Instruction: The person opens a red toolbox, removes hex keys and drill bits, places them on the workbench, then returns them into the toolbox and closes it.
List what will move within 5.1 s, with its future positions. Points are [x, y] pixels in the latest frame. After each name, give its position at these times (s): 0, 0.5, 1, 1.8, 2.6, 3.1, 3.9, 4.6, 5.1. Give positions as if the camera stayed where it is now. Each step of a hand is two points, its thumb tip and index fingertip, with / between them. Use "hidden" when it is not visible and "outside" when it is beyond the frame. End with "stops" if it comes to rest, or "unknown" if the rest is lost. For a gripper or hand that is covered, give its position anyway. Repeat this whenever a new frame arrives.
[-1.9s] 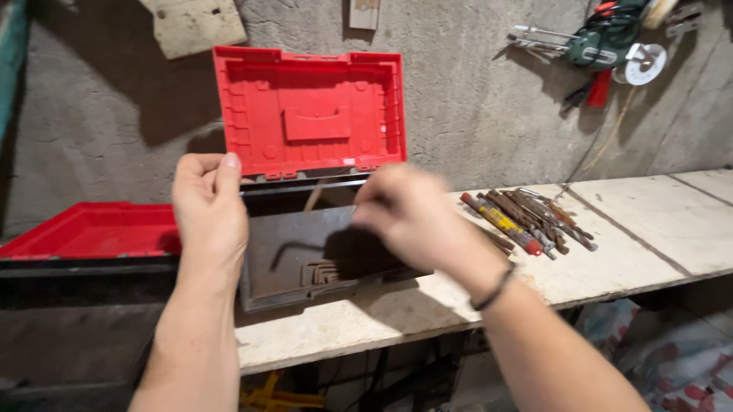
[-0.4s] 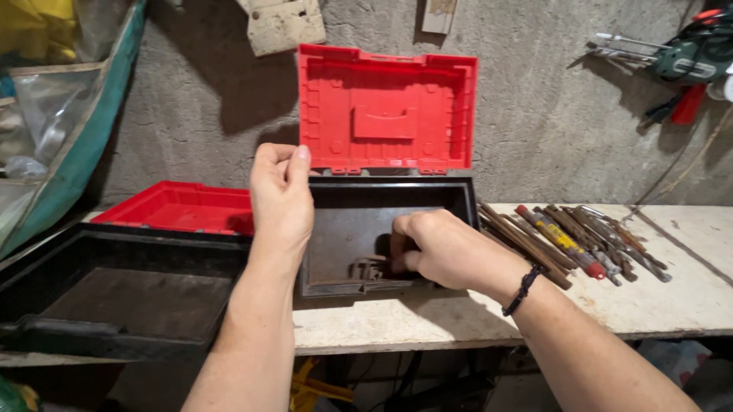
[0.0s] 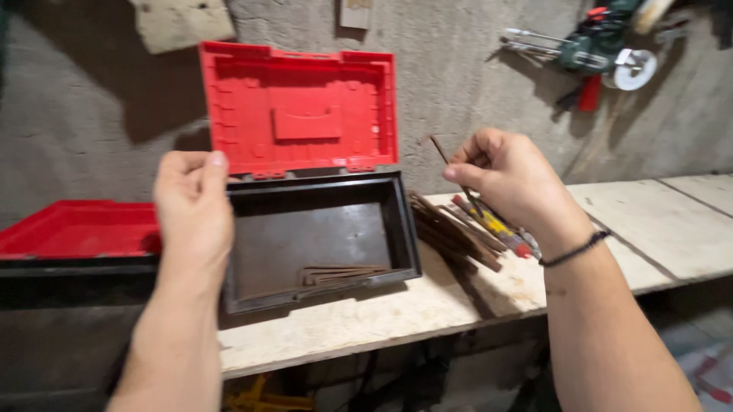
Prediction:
rusty hex key: hidden hidden [319, 274] [363, 184] hidden hidden hidden hidden hidden
small rusty hex key: hidden hidden hidden hidden hidden hidden [327, 269] [465, 186] hidden
right hand: [449, 175]/[459, 173] [438, 186]/[445, 179] [339, 261]/[324, 254] [381, 204]/[383, 194] [382, 238]/[381, 223] [343, 275]/[330, 259] [347, 271]/[345, 257] [463, 191]/[465, 190] [372, 246]/[374, 230]

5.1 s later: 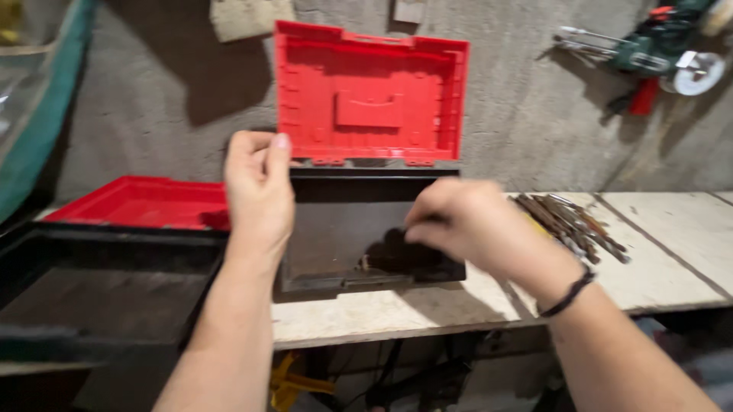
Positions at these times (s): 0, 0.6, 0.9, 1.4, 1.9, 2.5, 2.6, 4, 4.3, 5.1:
black toolbox with red lid: [371, 172] [369, 174] [364, 172] [368, 171] [372, 173] [368, 173] [369, 171] [402, 248] stops
small rusty hex key: [384, 261] [411, 220] [488, 185] hidden hidden hidden hidden hidden hidden hidden
thin rusty hex key: hidden [367, 266] [367, 266] [367, 266] [354, 256] [430, 178] [462, 154] hidden hidden hidden
left hand: [281, 139]/[282, 144] [277, 140]/[279, 147] [277, 138]/[276, 145] [279, 139]/[277, 146] [280, 138]/[282, 145] [280, 139]/[281, 146] [279, 139]/[280, 145] [325, 156]/[317, 158] [364, 115]/[372, 123] [362, 94]/[431, 109]
right hand: [416, 235]/[419, 219] [400, 232]/[401, 219] [492, 190]/[495, 181] [457, 205]/[452, 197] [379, 253]/[351, 251] [439, 175]/[439, 171] [471, 160]/[472, 156] [468, 191]/[473, 194] [494, 144]/[468, 120] [427, 152]/[427, 104]

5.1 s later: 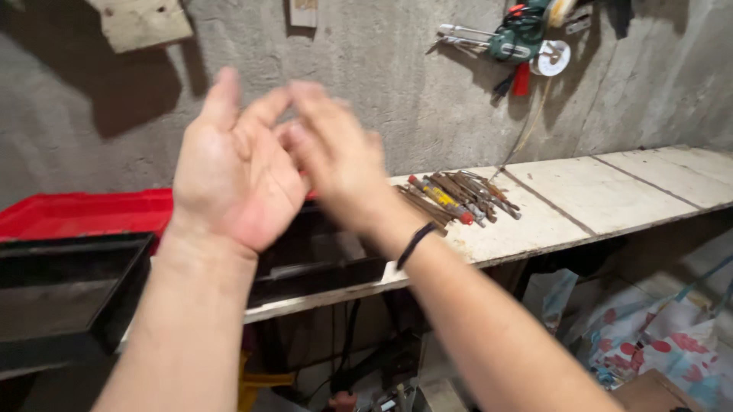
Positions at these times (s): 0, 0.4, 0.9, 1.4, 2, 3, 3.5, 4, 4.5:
black toolbox with red lid: [315, 237] [315, 237] [315, 237] [315, 237] [315, 237] [315, 237] [315, 237] [299, 219] [265, 217]
glossy black toolbox with red lid: [69, 261] [69, 261] [69, 261] [69, 261] [69, 261] [69, 261] outside outside outside
left hand: [225, 92]/[301, 102] [236, 144]/[233, 158] [267, 175]/[236, 130] [297, 193]/[282, 155] [342, 192]/[333, 165] [252, 193]/[233, 168] [155, 259]/[115, 257] [87, 258]/[77, 258] [183, 131]/[176, 116]
right hand: [298, 138]/[298, 98] [381, 150]/[401, 165] [356, 182]/[358, 138] [602, 285]/[542, 291] [558, 204]/[539, 208] [574, 194]/[556, 186] [350, 204]/[362, 181] [342, 197]/[344, 202] [258, 194]/[263, 196]

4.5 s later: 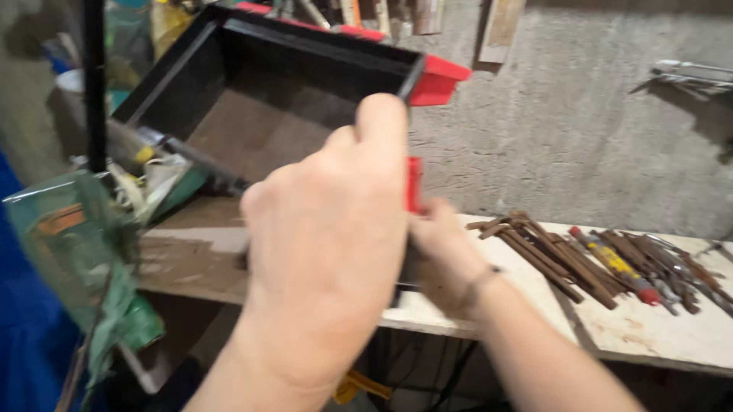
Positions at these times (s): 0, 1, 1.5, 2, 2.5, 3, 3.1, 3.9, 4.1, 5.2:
black toolbox with red lid: [401, 235] [271, 233] stops
glossy black toolbox with red lid: [281, 97] [479, 212] [464, 220] [471, 240] [447, 232] [458, 234] [460, 234] [471, 230] [471, 231] [461, 234]
rusty drill bit: hidden hidden hidden hidden hidden [698, 284] [700, 286] [559, 216] [484, 243] [408, 277]
left hand: [376, 159]/[376, 148] [564, 290]/[543, 261] [402, 174]/[373, 169] [417, 183]/[410, 195] [396, 179]/[388, 188] [403, 181]/[393, 188] stops
right hand: [403, 214]/[405, 216] [562, 182]/[552, 175] [531, 172]/[520, 160] [551, 193]/[533, 184] [661, 257]/[675, 257] [666, 270]/[686, 271] [671, 267]/[690, 270] [560, 211]/[559, 215] [516, 238]/[519, 240] [416, 285]/[411, 279]

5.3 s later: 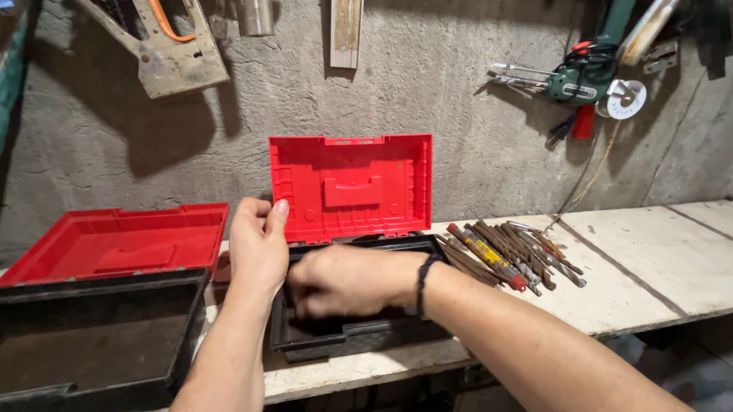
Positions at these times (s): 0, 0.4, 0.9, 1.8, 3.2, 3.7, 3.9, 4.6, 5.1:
glossy black toolbox with red lid: [357, 246] [362, 245] [356, 244] [360, 244] [356, 226] [356, 225] [356, 225] [365, 218] [366, 216]
rusty drill bit: [304, 317] [340, 318] stops
rusty drill bit: hidden hidden hidden [523, 237] hidden hidden hidden [362, 301] [362, 301]
rusty drill bit: hidden hidden hidden hidden hidden [506, 233] [501, 224] [386, 274] [367, 292]
left hand: [283, 204]/[276, 214] [285, 203]/[278, 213] [284, 202]/[277, 211] [287, 201]/[279, 210] [276, 184]/[272, 191] [276, 184]/[272, 191] [276, 182]/[272, 189] [286, 173]/[281, 182] [282, 171]/[279, 178]
right hand: [310, 310]/[306, 302] [354, 283]/[349, 269] [492, 210]/[494, 208] [513, 231]/[524, 228] [397, 269]/[390, 255] [505, 244]/[507, 236] [509, 230]/[512, 225] [405, 271]/[403, 265] [391, 282]/[389, 273]

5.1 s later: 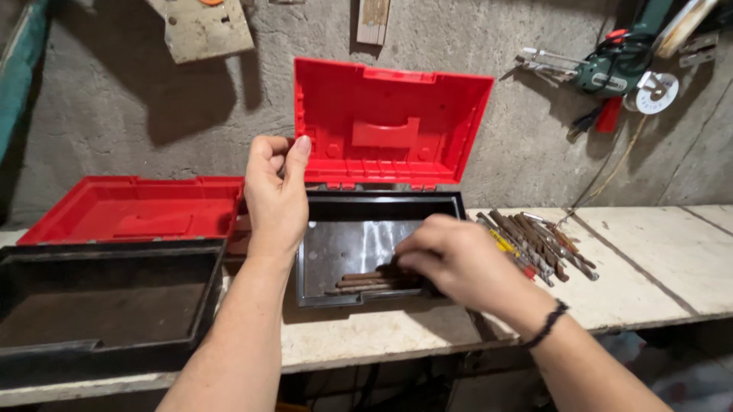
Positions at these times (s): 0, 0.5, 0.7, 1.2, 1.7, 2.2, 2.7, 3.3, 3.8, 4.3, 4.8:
glossy black toolbox with red lid: [384, 195] [381, 193] [374, 191] [363, 191] [368, 189] [380, 192] [379, 194] [378, 193] [377, 191] [382, 193] [385, 193]
silver drill bit: [550, 230] [550, 230] [550, 230] [550, 230] [555, 227] [536, 178] [362, 255] [373, 263] stops
thick rusty drill bit: hidden hidden hidden hidden hidden hidden hidden hidden [534, 237] [530, 184] [352, 252]
left hand: [301, 142]/[296, 150] [301, 140]/[293, 146] [298, 140]/[288, 143] [291, 140]/[278, 144] [293, 140]/[282, 146] [298, 141]/[292, 145] [297, 144]/[291, 150] stops
right hand: [406, 263]/[404, 254] [546, 234]/[549, 229] [543, 245]/[548, 239] [580, 248]/[586, 246] [566, 251]/[575, 250] [584, 192]/[593, 190] [396, 248]/[398, 242] [515, 223]/[529, 217] [528, 241]/[540, 236] [538, 197]/[547, 205] [377, 249]/[381, 239]

